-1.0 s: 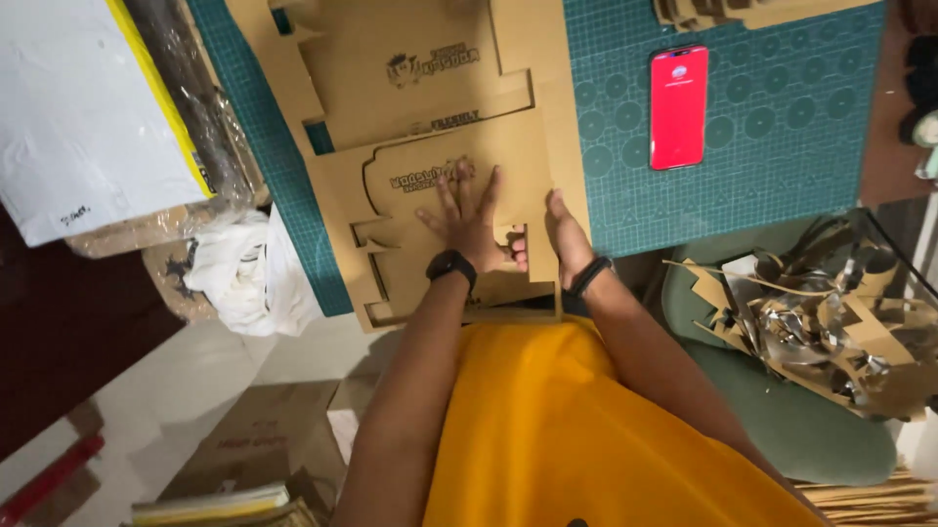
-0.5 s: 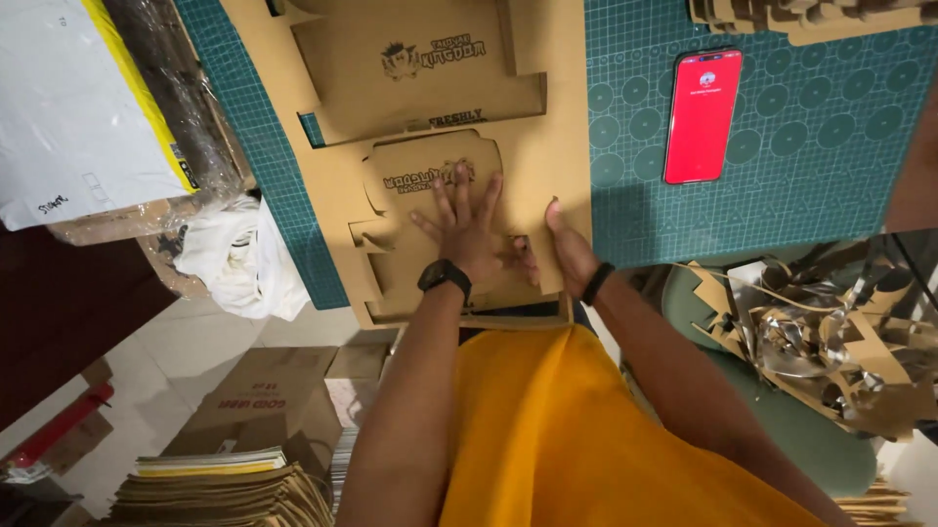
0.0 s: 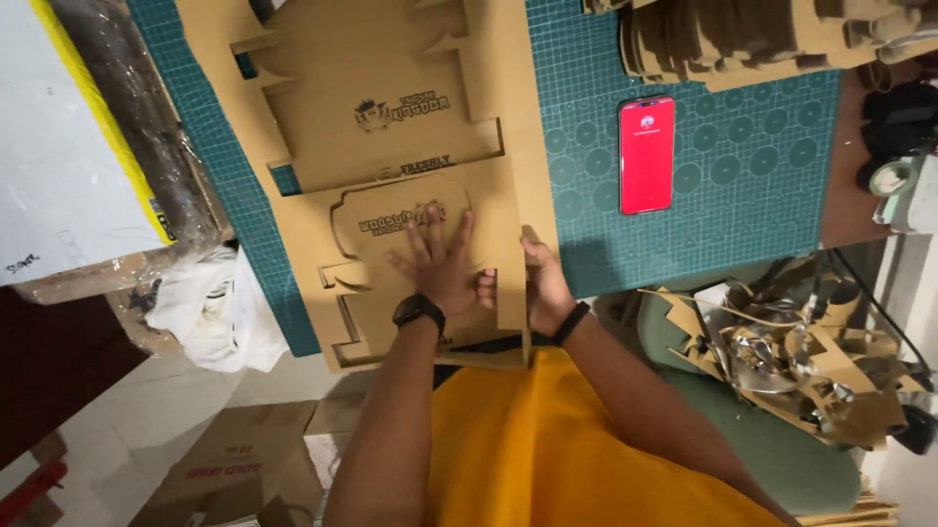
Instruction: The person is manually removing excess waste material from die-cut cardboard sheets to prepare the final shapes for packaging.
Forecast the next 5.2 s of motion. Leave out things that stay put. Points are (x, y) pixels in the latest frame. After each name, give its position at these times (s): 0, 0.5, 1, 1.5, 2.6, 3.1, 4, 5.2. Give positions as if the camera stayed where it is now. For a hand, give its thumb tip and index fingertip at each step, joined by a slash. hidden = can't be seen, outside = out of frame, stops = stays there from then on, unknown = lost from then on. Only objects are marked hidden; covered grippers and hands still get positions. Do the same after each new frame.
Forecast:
left hand: (482, 279)/(469, 211) (489, 281)/(466, 211) (488, 282)/(466, 212) (458, 277)/(462, 212) (465, 232)/(389, 186) (476, 241)/(395, 182) (501, 253)/(430, 164) (484, 230)/(438, 169)
right hand: (509, 236)/(486, 259) (516, 229)/(493, 276) (522, 237)/(513, 290) (510, 241)/(500, 268) (485, 227)/(510, 227) (506, 240)/(518, 226) (499, 246)/(509, 239) (468, 228)/(494, 242)

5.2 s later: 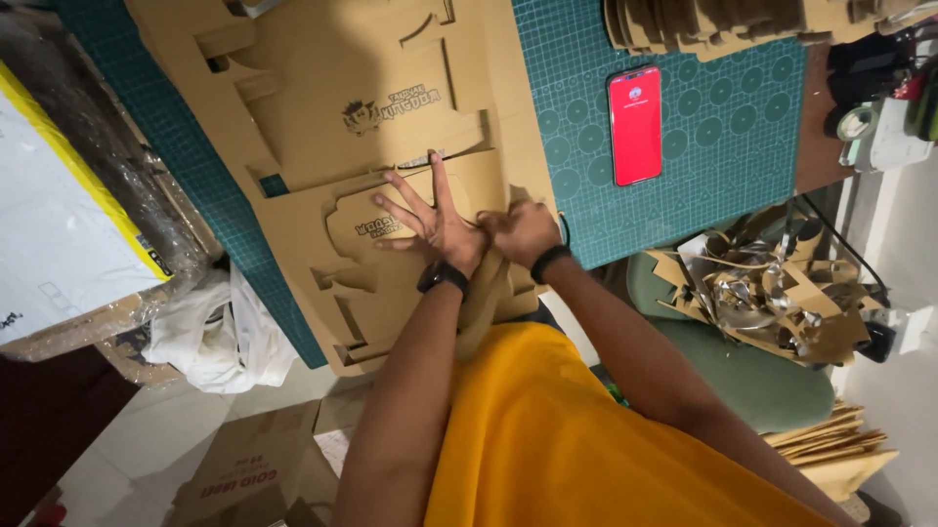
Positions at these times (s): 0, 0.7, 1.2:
stack of brown die-cut cardboard sheets: (378, 176) (392, 178) (365, 197)
left hand: (485, 215)/(434, 160) (478, 235)/(424, 169) (333, 231)/(319, 202)
right hand: (472, 216)/(497, 226) (493, 202)/(492, 196) (464, 234)/(460, 221)

